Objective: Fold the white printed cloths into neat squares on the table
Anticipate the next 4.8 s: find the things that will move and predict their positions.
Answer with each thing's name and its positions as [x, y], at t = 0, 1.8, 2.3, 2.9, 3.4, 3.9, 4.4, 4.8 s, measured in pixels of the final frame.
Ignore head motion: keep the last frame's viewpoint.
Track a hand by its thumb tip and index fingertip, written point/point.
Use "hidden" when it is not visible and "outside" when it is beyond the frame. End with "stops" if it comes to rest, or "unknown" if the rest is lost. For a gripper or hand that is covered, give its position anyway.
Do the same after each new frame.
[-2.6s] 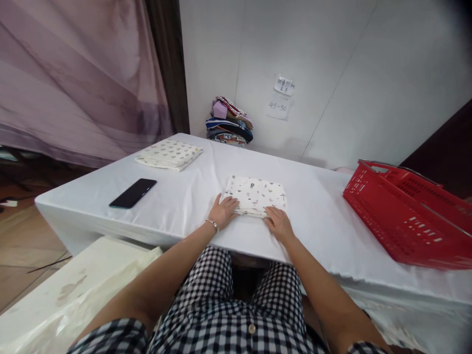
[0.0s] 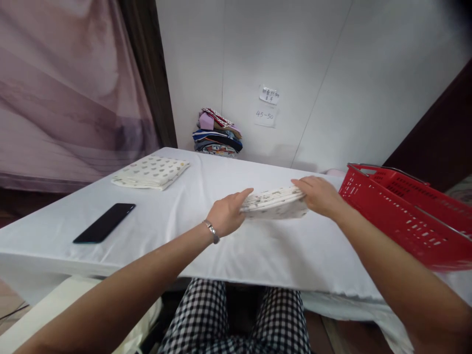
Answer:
white folded cloth with small scattered prints: [273, 202] [251, 218] [252, 219] [258, 210] stops
left hand: [239, 213]/[250, 191] [226, 227]/[223, 231] [242, 240]/[237, 239] [231, 218]/[241, 208] [238, 225]/[239, 222] [236, 223]/[239, 220] [238, 224]/[239, 221] [240, 224]/[242, 221]
right hand: [306, 193]/[290, 183] [272, 199]/[280, 191] [275, 218]/[277, 202] [252, 241]/[248, 225] [287, 232]/[277, 223] [282, 226]/[277, 224] [282, 230]/[279, 227] [279, 229]/[277, 226]

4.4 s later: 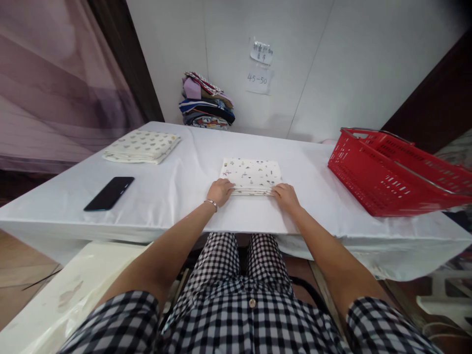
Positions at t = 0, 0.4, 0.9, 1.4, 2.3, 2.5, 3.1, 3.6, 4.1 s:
left hand: [233, 189]/[234, 187] [235, 190]/[237, 187] [234, 186]/[235, 187] [243, 191]/[245, 191] [244, 191]/[247, 191] [245, 191]/[248, 191] [246, 193]/[248, 190] [246, 193]/[247, 191] [232, 194]/[232, 193]
right hand: [274, 192]/[271, 190] [272, 192]/[269, 190] [260, 188]/[256, 187] [260, 187]/[257, 185] [260, 189]/[256, 186] [261, 188]/[257, 185] [260, 188]/[257, 185] [258, 193]/[256, 186] [258, 193]/[256, 188]

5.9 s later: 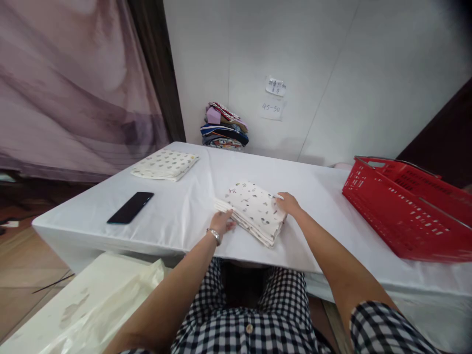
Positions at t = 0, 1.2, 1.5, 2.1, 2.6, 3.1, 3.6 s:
white folded cloth with small scattered prints: [254, 209] [251, 217] [259, 213] [298, 200] outside hidden hidden
left hand: [233, 209]/[231, 212] [251, 208]/[244, 216] [256, 206]/[255, 212] [252, 224]/[251, 221] [252, 223]/[252, 222] [252, 224]/[251, 223] [242, 220]/[245, 219]
right hand: [277, 199]/[277, 195] [265, 214]/[264, 210] [257, 221]/[261, 205] [310, 203]/[309, 198] outside [361, 194]/[356, 192] [270, 227]/[266, 221]

